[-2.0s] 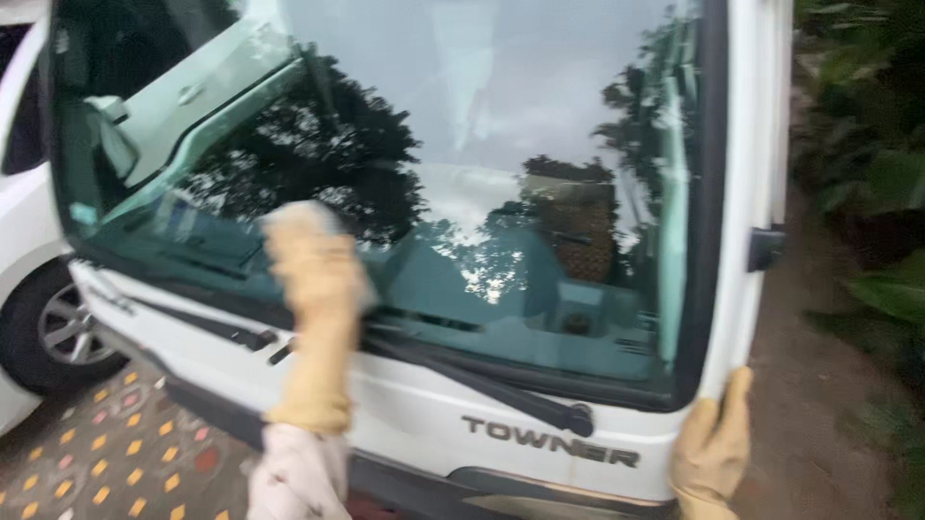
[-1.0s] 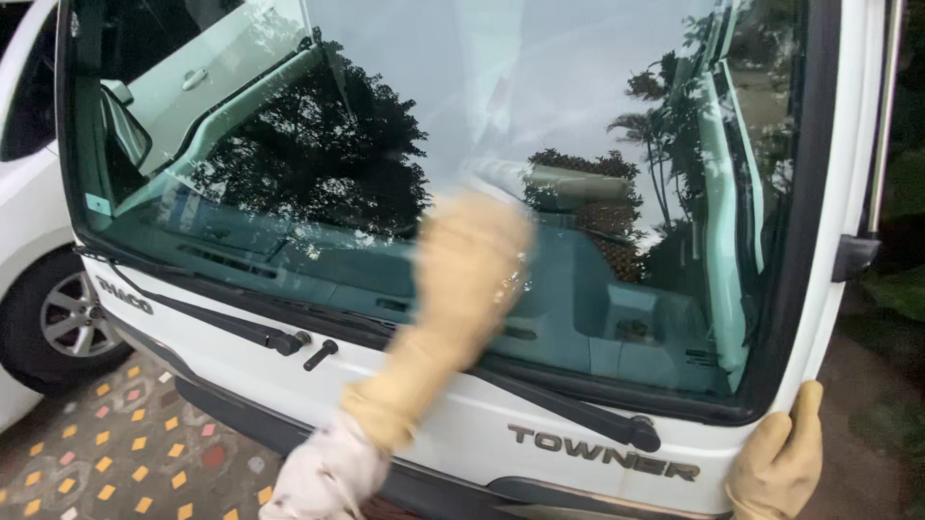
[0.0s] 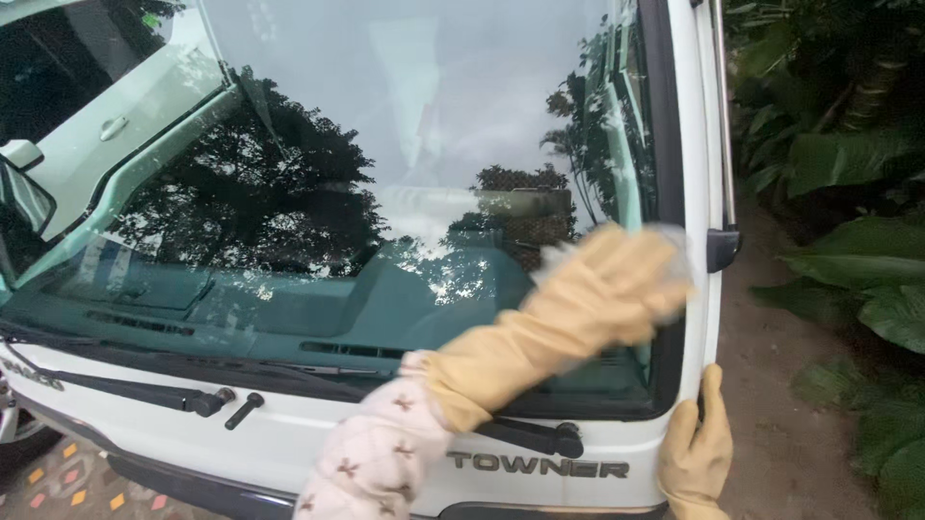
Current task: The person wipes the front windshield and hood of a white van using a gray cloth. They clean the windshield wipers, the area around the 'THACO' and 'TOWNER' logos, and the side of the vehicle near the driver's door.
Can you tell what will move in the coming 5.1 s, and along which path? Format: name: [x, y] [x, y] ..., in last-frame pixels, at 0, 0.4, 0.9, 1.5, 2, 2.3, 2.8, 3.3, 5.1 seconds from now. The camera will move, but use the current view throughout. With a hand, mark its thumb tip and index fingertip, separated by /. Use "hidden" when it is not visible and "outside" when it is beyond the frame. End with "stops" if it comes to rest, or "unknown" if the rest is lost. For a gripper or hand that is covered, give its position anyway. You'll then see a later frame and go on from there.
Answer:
gray cloth: [629, 260] [289, 127] [659, 267] [158, 289] [347, 329] [171, 265] [362, 293] [104, 215] [548, 267]
left hand: [655, 303]/[667, 288] [284, 114]/[264, 89] [655, 293]/[654, 277] [195, 295]/[136, 264] [365, 349]/[374, 342] [170, 263]/[180, 249] [381, 332]/[383, 298] [72, 197]/[102, 213] [552, 282]/[572, 249]
right hand: [695, 405]/[716, 374] [684, 403]/[709, 371] [683, 403]/[707, 371] [683, 408]/[702, 375] [675, 417]/[701, 421] [620, 435]/[655, 415] [610, 435]/[614, 438] [617, 433]/[624, 424] [636, 431]/[686, 423]

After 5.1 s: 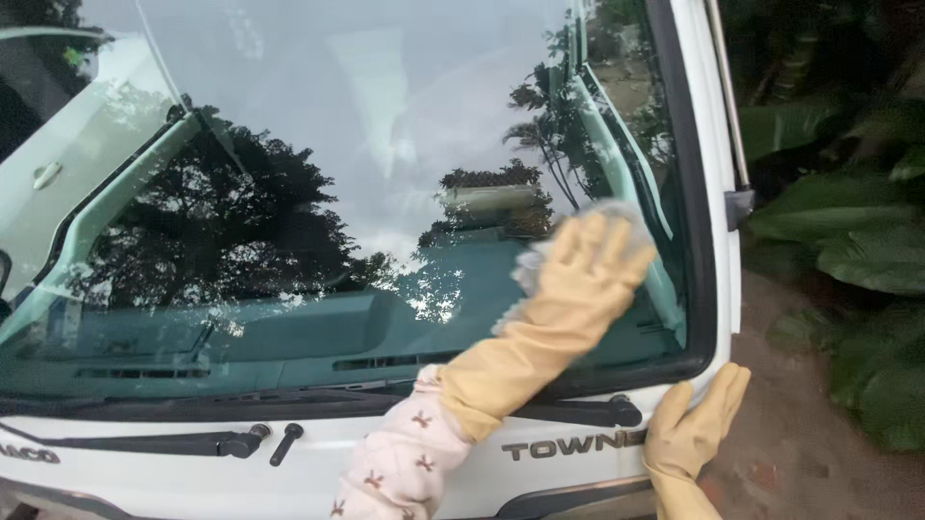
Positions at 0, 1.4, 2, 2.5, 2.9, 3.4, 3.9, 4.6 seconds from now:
gray cloth: [596, 238] [690, 161] [678, 357] [527, 83] [568, 274] [472, 167] [449, 322] [228, 171]
left hand: [602, 252]/[617, 218] [719, 186]/[701, 217] [662, 417]/[711, 404] [546, 113]/[574, 82] [551, 307]/[617, 300] [492, 191]/[495, 208] [460, 357]/[501, 350] [242, 215]/[237, 161]

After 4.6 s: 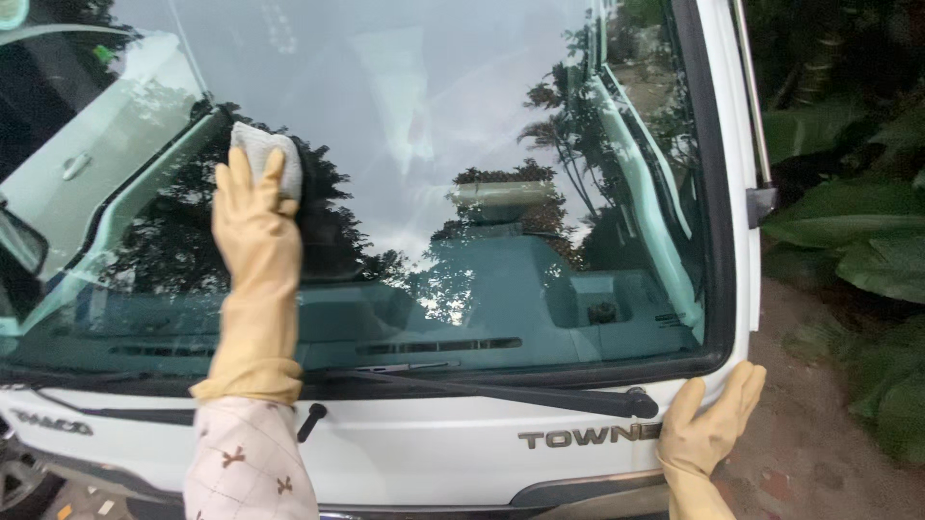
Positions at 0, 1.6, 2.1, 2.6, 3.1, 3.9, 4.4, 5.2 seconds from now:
gray cloth: [267, 159] [323, 279] [193, 243] [386, 249] [92, 311] [211, 375] [313, 258] [258, 200]
left hand: [278, 201]/[276, 150] [339, 290]/[338, 279] [234, 251]/[183, 241] [404, 275]/[398, 248] [117, 312]/[92, 289] [179, 374]/[212, 320] [120, 451]/[115, 420] [176, 440]/[134, 434]
right hand: [700, 383]/[748, 368] [728, 390]/[736, 379] [706, 383]/[744, 365] unknown

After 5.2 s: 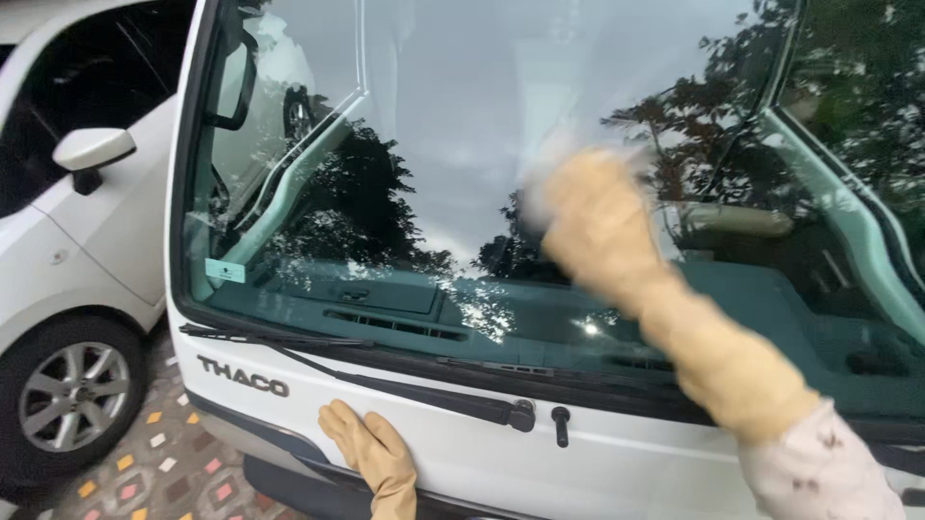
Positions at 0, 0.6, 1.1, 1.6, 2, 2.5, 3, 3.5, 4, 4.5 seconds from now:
gray cloth: [571, 181] [574, 56] [382, 309] [426, 65] [306, 282] [681, 163] [494, 224] [702, 151] [906, 147] [331, 193]
left hand: [370, 416]/[334, 403] [375, 420]/[336, 405] [374, 422]/[333, 408] [383, 430]/[344, 412] [385, 426]/[351, 407] [380, 430]/[353, 410] [377, 429]/[368, 433] [381, 428]/[368, 431] [376, 426]/[367, 433] [395, 434]/[357, 414]
right hand: [586, 209]/[580, 177] [562, 87]/[566, 19] [407, 333]/[369, 317] [431, 95]/[422, 44] [322, 296]/[284, 290] [674, 195]/[691, 177] [484, 261]/[471, 249] [704, 173]/[710, 150] [847, 132]/outside [349, 232]/[337, 202]

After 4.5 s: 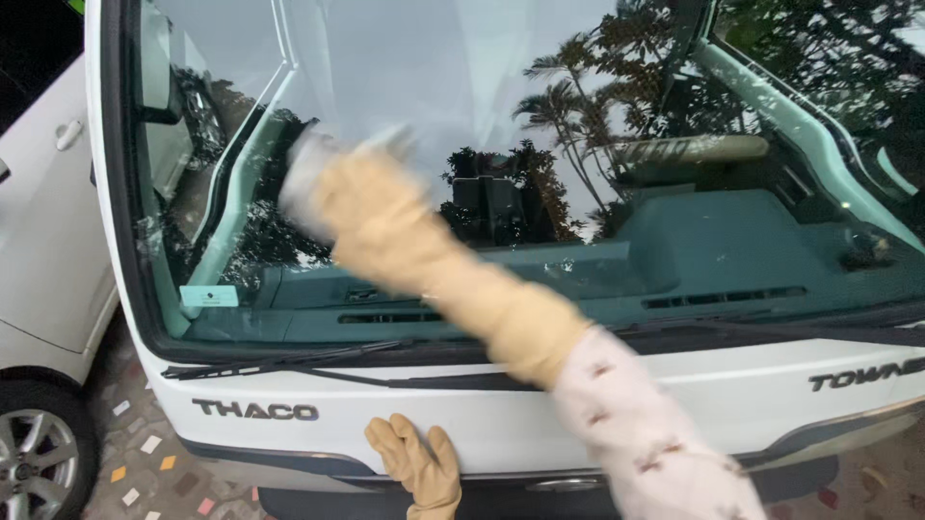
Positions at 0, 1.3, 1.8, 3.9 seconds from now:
gray cloth: [330, 181] [439, 434] [663, 403] [240, 468]
left hand: [432, 430]/[392, 420] [389, 468]/[380, 433] outside/[370, 484] outside
right hand: [360, 223]/[338, 190] [422, 470]/[413, 451] [626, 436]/[645, 410] [248, 502]/[230, 485]

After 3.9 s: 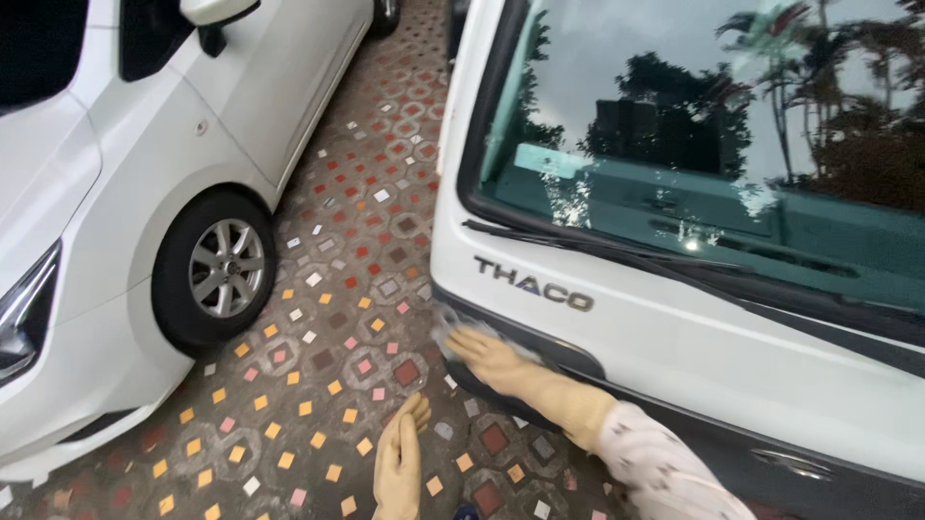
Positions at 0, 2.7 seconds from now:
gray cloth: [462, 337] [919, 427]
left hand: [406, 415]/[416, 396] [650, 340]/[664, 309]
right hand: [468, 368]/[451, 348] [886, 433]/[908, 407]

